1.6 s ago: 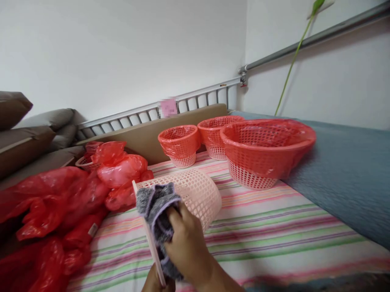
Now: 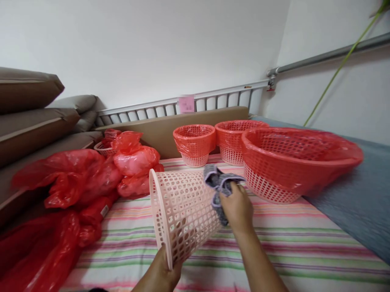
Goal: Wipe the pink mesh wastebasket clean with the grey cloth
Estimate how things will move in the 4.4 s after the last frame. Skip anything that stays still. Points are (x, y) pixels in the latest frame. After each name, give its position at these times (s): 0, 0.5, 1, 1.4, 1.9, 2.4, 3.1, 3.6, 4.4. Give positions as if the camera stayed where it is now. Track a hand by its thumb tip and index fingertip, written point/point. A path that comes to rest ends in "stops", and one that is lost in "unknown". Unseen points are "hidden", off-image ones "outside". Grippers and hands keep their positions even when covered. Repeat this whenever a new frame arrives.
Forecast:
grey cloth with purple trim: (220, 188) (200, 198) (219, 188) (222, 190) (206, 194) (216, 191) (225, 189) (171, 215) (164, 219)
left hand: (189, 249)/(193, 227) (192, 235)/(188, 209) (193, 248)/(195, 230) (192, 233)/(181, 201) (193, 249)/(196, 233) (194, 237)/(189, 209) (192, 263)/(191, 226) (191, 248)/(191, 232) (181, 248)/(181, 235)
right hand: (223, 192)/(220, 182) (205, 202)/(202, 188) (222, 192)/(220, 182) (226, 191)/(223, 181) (214, 199)/(210, 187) (218, 194)/(215, 184) (229, 189)/(226, 183) (186, 224)/(179, 204) (172, 236)/(163, 212)

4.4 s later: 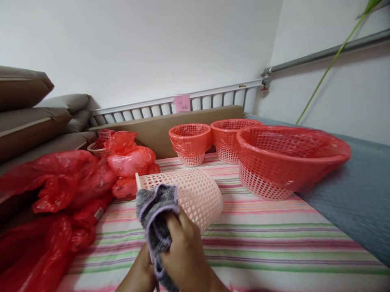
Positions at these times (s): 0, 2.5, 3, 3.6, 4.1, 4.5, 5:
pink mesh wastebasket: (182, 207) hidden (176, 217) (179, 220) (182, 220) (178, 217) (172, 212)
grey cloth with purple trim: (157, 221) (156, 217) (209, 189) (196, 195) (217, 187) (159, 222) (212, 193)
right hand: (166, 237)/(157, 214) (167, 236)/(159, 209) (215, 192)/(211, 182) (203, 199)/(200, 189) (222, 187)/(222, 181) (171, 232)/(164, 208) (215, 195)/(217, 188)

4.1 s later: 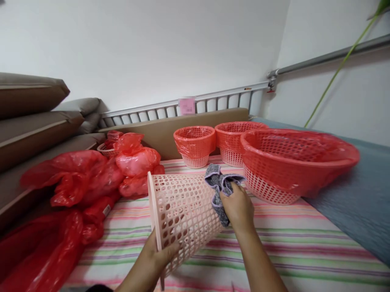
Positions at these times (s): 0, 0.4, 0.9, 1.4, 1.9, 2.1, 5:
pink mesh wastebasket: (186, 217) (182, 214) (177, 210) (163, 218) (131, 240) (144, 235) outside
grey cloth with purple trim: (221, 188) (165, 218) (215, 194) (162, 223) (188, 215) (119, 240) (159, 256)
right hand: (225, 188)/(226, 183) (176, 228)/(169, 206) (218, 196)/(220, 189) (170, 229)/(168, 209) (189, 219)/(192, 205) (128, 255)/(125, 224) (168, 259)/(164, 247)

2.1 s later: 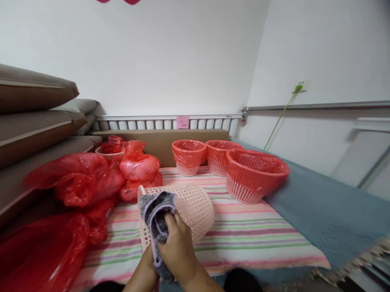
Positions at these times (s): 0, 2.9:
pink mesh wastebasket: (180, 216) (197, 258)
grey cloth with purple trim: (158, 222) (184, 235)
left hand: (177, 244)/(178, 229) (154, 224)/(157, 196)
right hand: (166, 232)/(162, 211) (193, 234)/(186, 229)

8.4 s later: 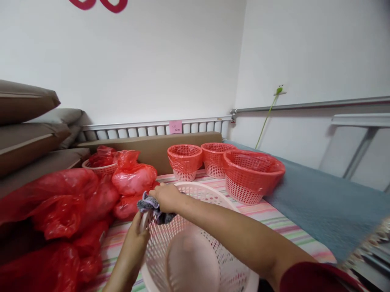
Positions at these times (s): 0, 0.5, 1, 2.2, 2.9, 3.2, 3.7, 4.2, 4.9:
pink mesh wastebasket: (198, 247) (201, 248) (182, 273) (182, 291) outside outside outside outside outside
grey cloth with purple trim: (155, 208) (154, 205) (153, 201) (178, 228) (152, 260) (199, 240) (167, 256) (194, 240) (193, 239)
left hand: (151, 228)/(152, 205) (151, 231)/(145, 208) (141, 226)/(148, 208) (146, 263)/(150, 240) unknown

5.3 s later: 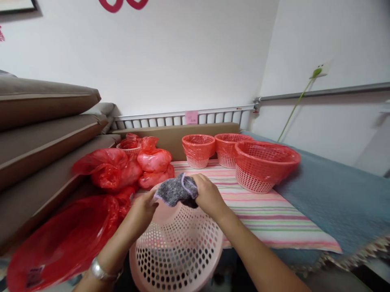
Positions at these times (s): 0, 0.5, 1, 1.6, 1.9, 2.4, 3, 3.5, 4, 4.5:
pink mesh wastebasket: (175, 242) (168, 236) (168, 230) (185, 200) (182, 200) (181, 201) (177, 200) (178, 200) stops
grey cloth with purple trim: (177, 191) (198, 200) (201, 199) (183, 199) (179, 203) (182, 201) (185, 199) (183, 201) stops
left hand: (161, 200)/(167, 189) (148, 214)/(150, 200) (146, 206)/(149, 194) (163, 200)/(162, 190) (157, 204)/(154, 194) (185, 224)/(185, 211) (187, 191)/(184, 188) (186, 199)/(183, 191) (183, 190)/(179, 186) (183, 188)/(180, 187)
right hand: (196, 189)/(188, 181) (205, 201)/(201, 195) (204, 197)/(202, 190) (195, 205)/(194, 185) (196, 229)/(195, 228) (205, 214)/(203, 213) (205, 209)/(202, 209) (204, 209)/(200, 207) (203, 207)/(200, 205) (206, 205)/(207, 208)

